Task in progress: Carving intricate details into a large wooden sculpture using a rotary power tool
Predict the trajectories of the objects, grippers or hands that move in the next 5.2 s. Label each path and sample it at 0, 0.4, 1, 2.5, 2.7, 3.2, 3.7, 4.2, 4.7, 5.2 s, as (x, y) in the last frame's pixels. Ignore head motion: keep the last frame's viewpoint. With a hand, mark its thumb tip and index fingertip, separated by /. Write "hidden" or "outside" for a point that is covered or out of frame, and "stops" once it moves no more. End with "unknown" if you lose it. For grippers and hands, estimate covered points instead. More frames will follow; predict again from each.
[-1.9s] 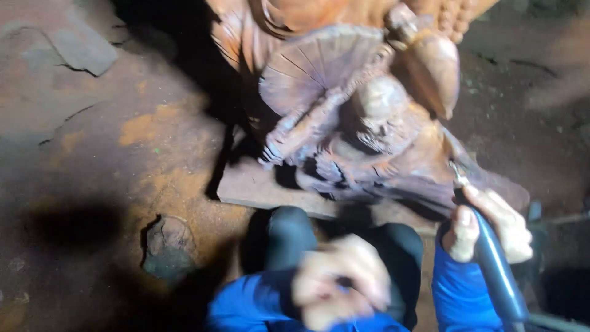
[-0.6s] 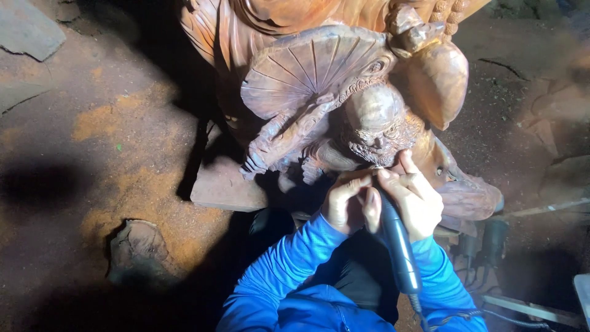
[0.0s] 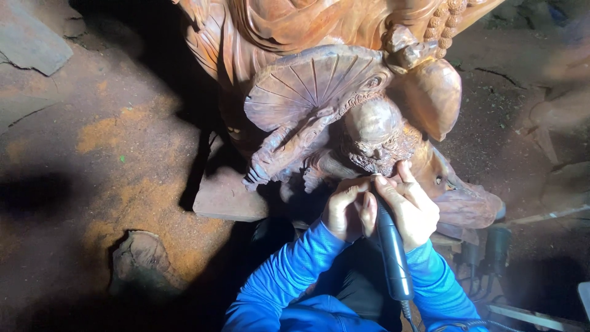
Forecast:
dark blue corded rotary carving tool: (391, 245) (434, 244) (419, 242) (454, 219) (454, 218) (451, 217) (440, 221) (427, 224) (428, 233) (410, 238)
left hand: (365, 188)/(369, 199) (394, 196)/(399, 199) (379, 186)/(387, 181) (399, 178)/(404, 179) (401, 177)/(408, 178) (399, 177)/(405, 181) (396, 176)/(403, 182) (390, 176)/(396, 186) (389, 183)/(393, 190) (373, 179)/(385, 183)
right hand: (369, 192)/(375, 181) (399, 203)/(404, 182) (384, 197)/(390, 180) (409, 189)/(406, 167) (411, 187)/(407, 167) (412, 186)/(409, 165) (402, 185)/(406, 166) (392, 196)/(397, 174) (399, 194)/(402, 175) (380, 189)/(387, 173)

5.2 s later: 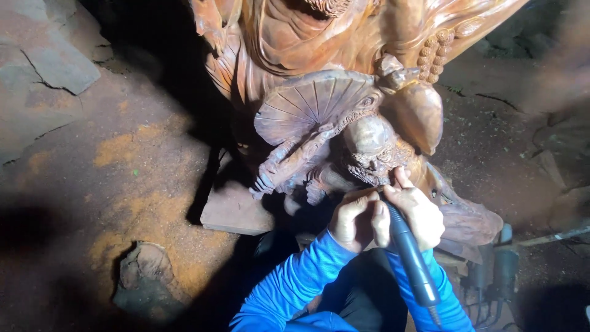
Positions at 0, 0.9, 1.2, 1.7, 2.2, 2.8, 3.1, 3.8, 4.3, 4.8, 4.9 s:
dark blue corded rotary carving tool: (408, 251) (403, 254) (397, 254) (401, 251) (411, 253) (424, 255) (418, 251) (436, 245) (439, 242) (445, 236) (446, 235)
left hand: (372, 195)/(383, 199) (377, 195)/(373, 213) (373, 194)/(366, 211) (375, 192)/(369, 211) (379, 197)/(377, 211) (386, 204)/(389, 201) (378, 197)/(382, 202) (385, 190)/(389, 198) (386, 189)/(391, 193) (388, 189)/(395, 192) (388, 187)/(396, 192)
right hand: (379, 203)/(384, 188) (377, 202)/(384, 189) (373, 201)/(381, 188) (369, 201)/(385, 180) (386, 205)/(396, 189) (387, 204)/(396, 186) (381, 201)/(392, 184) (389, 194)/(394, 179) (394, 192)/(397, 178) (399, 195)/(406, 174) (399, 195)/(405, 175)

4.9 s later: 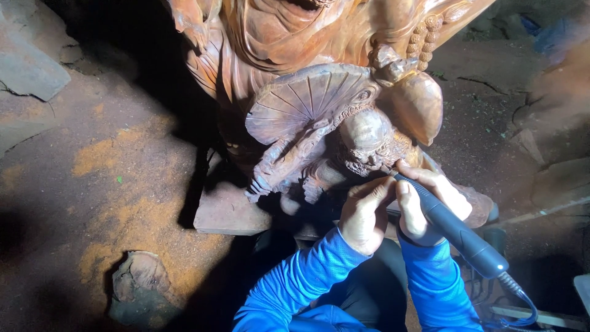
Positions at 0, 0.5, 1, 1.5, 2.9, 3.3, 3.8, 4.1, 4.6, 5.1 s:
dark blue corded rotary carving tool: (451, 226) (473, 192) (473, 202) (470, 201) (428, 240) (415, 231) (413, 229) (414, 227) (419, 227) (413, 227)
left hand: (389, 180)/(398, 184) (406, 170)/(416, 174) (406, 172)/(416, 172) (398, 178)/(410, 172) (382, 190)/(386, 191) (369, 185)/(376, 182) (368, 183)/(374, 183) (368, 183)/(375, 182) (373, 182)/(378, 179) (371, 181)/(376, 176)
right hand: (402, 188)/(407, 167) (419, 164)/(414, 157) (421, 168)/(417, 159) (415, 174)/(411, 159) (392, 199)/(398, 181) (382, 193)/(389, 176) (385, 193)/(389, 175) (382, 191)/(389, 174) (391, 188)/(396, 174) (392, 187)/(396, 172)

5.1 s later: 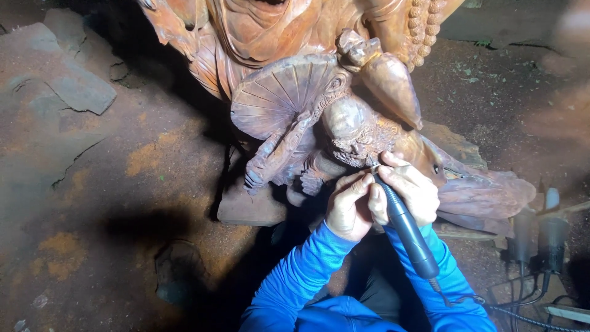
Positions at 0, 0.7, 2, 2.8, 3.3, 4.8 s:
dark blue corded rotary carving tool: (406, 226) (387, 235) (379, 233) (381, 233) (384, 234) (420, 225)
left hand: (369, 177)/(372, 173) (360, 181)/(359, 180) (359, 178)/(358, 184) (359, 183)/(363, 178) (359, 182)/(361, 180) (378, 178)/(383, 179)
right hand: (372, 185)/(378, 169) (362, 191)/(370, 180) (356, 188)/(367, 178) (356, 190)/(366, 180) (357, 189)/(367, 179) (383, 185)/(388, 166)

